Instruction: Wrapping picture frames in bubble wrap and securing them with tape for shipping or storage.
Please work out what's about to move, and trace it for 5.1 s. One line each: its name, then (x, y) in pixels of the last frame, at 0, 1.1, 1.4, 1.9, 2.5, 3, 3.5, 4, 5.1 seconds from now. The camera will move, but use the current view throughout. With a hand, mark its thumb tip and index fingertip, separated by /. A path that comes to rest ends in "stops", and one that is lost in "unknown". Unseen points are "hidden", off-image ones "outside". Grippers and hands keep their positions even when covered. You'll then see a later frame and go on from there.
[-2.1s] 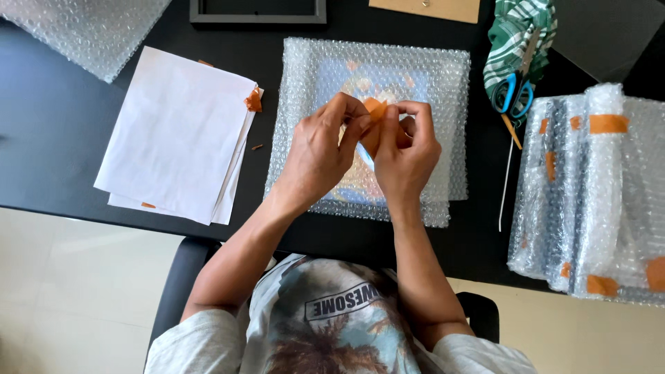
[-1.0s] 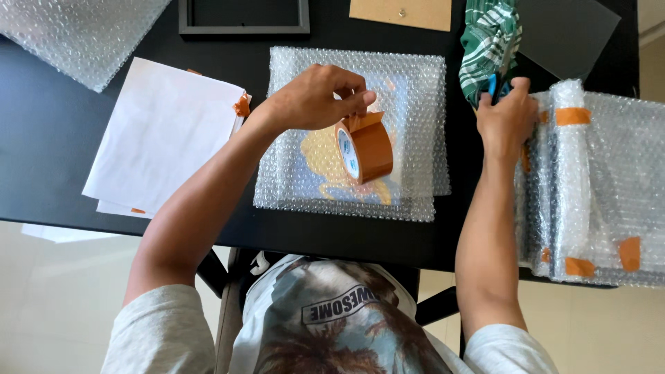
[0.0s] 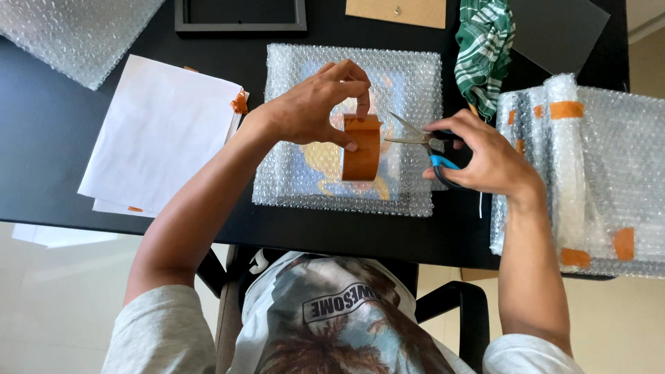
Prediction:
blue-handled scissors: (431, 142) (399, 137) (399, 136) (398, 135) (393, 138) (461, 130) (445, 137) stops
right hand: (426, 179)/(425, 131) (404, 159)/(395, 127) (403, 153)/(397, 128) (400, 157)/(399, 132) (407, 165)/(400, 132) (450, 145)/(482, 142) (376, 140)/(380, 131) (367, 135)/(378, 124) (378, 136)/(385, 134)

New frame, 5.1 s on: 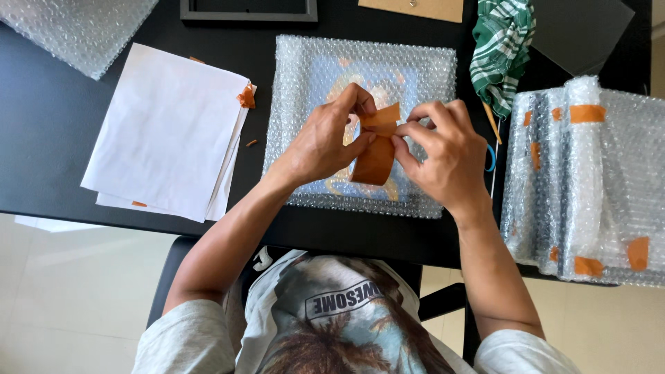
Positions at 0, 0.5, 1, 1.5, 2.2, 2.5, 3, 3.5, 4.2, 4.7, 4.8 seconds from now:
orange packing tape roll: (373, 158) (373, 147) outside (384, 21) hidden hidden hidden hidden hidden hidden hidden
short strip of orange tape: (381, 115) (373, 92) (299, 105) (341, 171) (339, 187) (330, 180) (358, 186) (359, 186) (392, 182) (363, 210) (362, 212)
left hand: (370, 139)/(370, 111) (366, 128)/(357, 94) (298, 131)/(286, 113) (335, 200)/(329, 174) (330, 186)/(339, 185) (314, 187)/(318, 181) (347, 201)/(348, 189) (343, 201)/(350, 193) (344, 200)/(357, 183) (345, 202)/(349, 195) (345, 202)/(348, 195)
right hand: (392, 136)/(399, 134) (373, 171)/(381, 167) (395, 24)/(406, 14) (417, 78)/(431, 56) (384, 199)/(388, 173) (371, 194)/(366, 193) (372, 198)/(367, 198) (363, 197)/(364, 186) (397, 182)/(398, 178) (359, 202)/(375, 207) (358, 203)/(374, 208)

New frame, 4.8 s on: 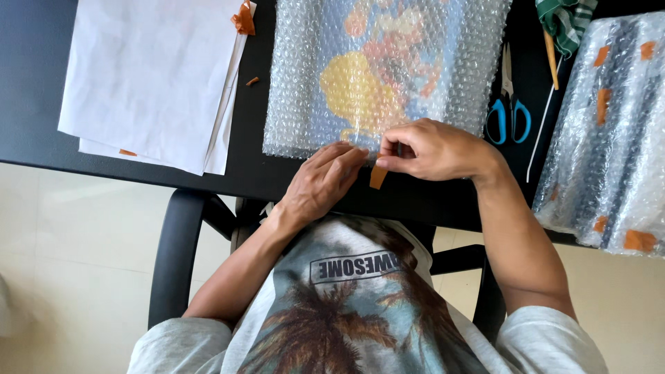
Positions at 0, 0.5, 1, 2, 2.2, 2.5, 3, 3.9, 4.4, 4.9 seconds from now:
short strip of orange tape: (379, 172) (375, 165) (373, 164) (373, 160) (372, 165) (372, 166) hidden hidden hidden hidden
left hand: (360, 161)/(365, 153) (360, 160)/(365, 152) (362, 159)/(365, 149) (361, 163)/(368, 149) (362, 161)/(378, 145) (364, 160)/(376, 144) (376, 165)/(382, 155) (376, 159)/(381, 155) (384, 161)/(389, 153) (381, 155)/(388, 147)
right hand: (376, 163)/(394, 168) (377, 150)/(392, 158) (374, 151)/(392, 154) (380, 162)/(379, 164) (379, 164)/(376, 165) (379, 167)/(378, 168) (386, 173)/(379, 168) (391, 165)/(395, 152) (465, 158)/(496, 130) (465, 146)/(480, 125)

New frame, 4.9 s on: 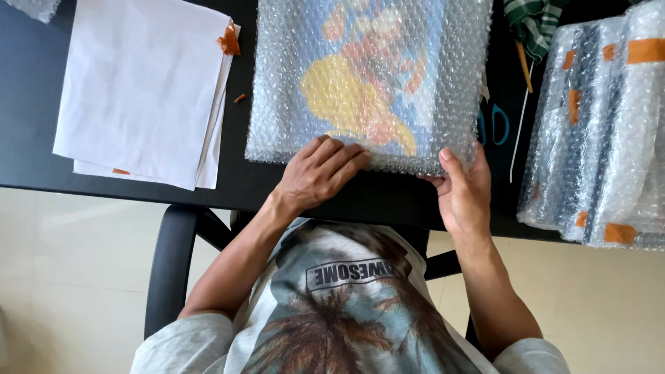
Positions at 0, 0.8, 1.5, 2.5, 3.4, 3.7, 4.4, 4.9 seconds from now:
bubble-wrapped picture frame: (367, 71) (357, 76) stops
left hand: (361, 164)/(367, 155) (351, 174)/(346, 153) (341, 170)/(343, 150) (342, 162)/(342, 160) (316, 125)/(313, 112) (298, 132)/(283, 106) (268, 148)/(250, 155) (273, 137)/(257, 140)
right hand: (443, 151)/(456, 130) (444, 162)/(476, 130) (348, 181)/(355, 152) (356, 179)/(355, 163) (389, 33)/(389, 24) (358, 36)/(356, 22) (304, 11)/outside outside

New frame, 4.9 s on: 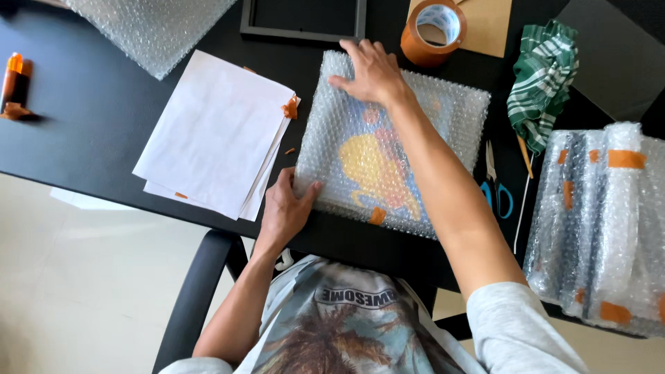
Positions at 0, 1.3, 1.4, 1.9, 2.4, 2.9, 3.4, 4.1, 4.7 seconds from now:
orange packing tape roll: (433, 32) (433, 32) (433, 32) (433, 32) (433, 32) (433, 32) (433, 32) (433, 51) (427, 66)
bubble-wrapped picture frame: (391, 143) (500, 69) (520, 102) (425, 152) (406, 148) (406, 153) (401, 162) stops
short strip of orange tape: (378, 216) hidden hidden (339, 119) (332, 134) stops
left hand: (318, 183)/(302, 184) (344, 95)/(343, 86) (349, 102)/(355, 95) (343, 168)/(350, 167) (320, 204)/(335, 191) (352, 224)/(346, 220) (387, 120)/(385, 116) (385, 59)/(413, 27) (409, 39)/(402, 49)

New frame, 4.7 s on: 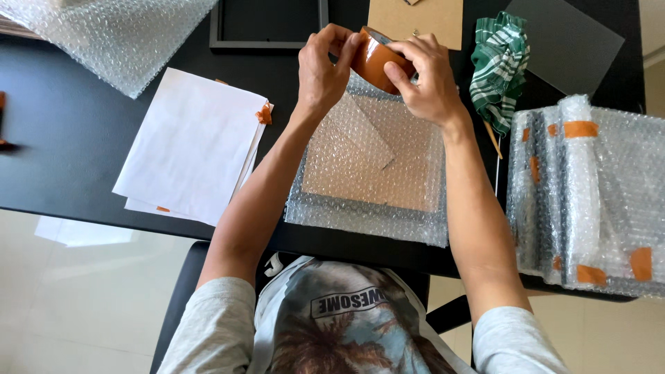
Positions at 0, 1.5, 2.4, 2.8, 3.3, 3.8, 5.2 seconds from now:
orange packing tape roll: (380, 60) (376, 72) (411, 62) (398, 60) (386, 58) (384, 59) (376, 69)
blue-handled scissors: (466, 166) (466, 166) (466, 166) (469, 167) (485, 169) (470, 162) outside
left hand: (359, 37)/(355, 47) (327, 46)/(320, 59) (347, 56)/(344, 69) (333, 61)/(336, 72) (335, 65)/(337, 72) (333, 63)/(335, 65) (332, 71)/(329, 71)
right hand: (385, 65)/(385, 52) (344, 74)/(352, 59) (462, 126)/(470, 123) (466, 191)/(481, 172) (485, 189)/(506, 160) (467, 185)/(467, 173) outside

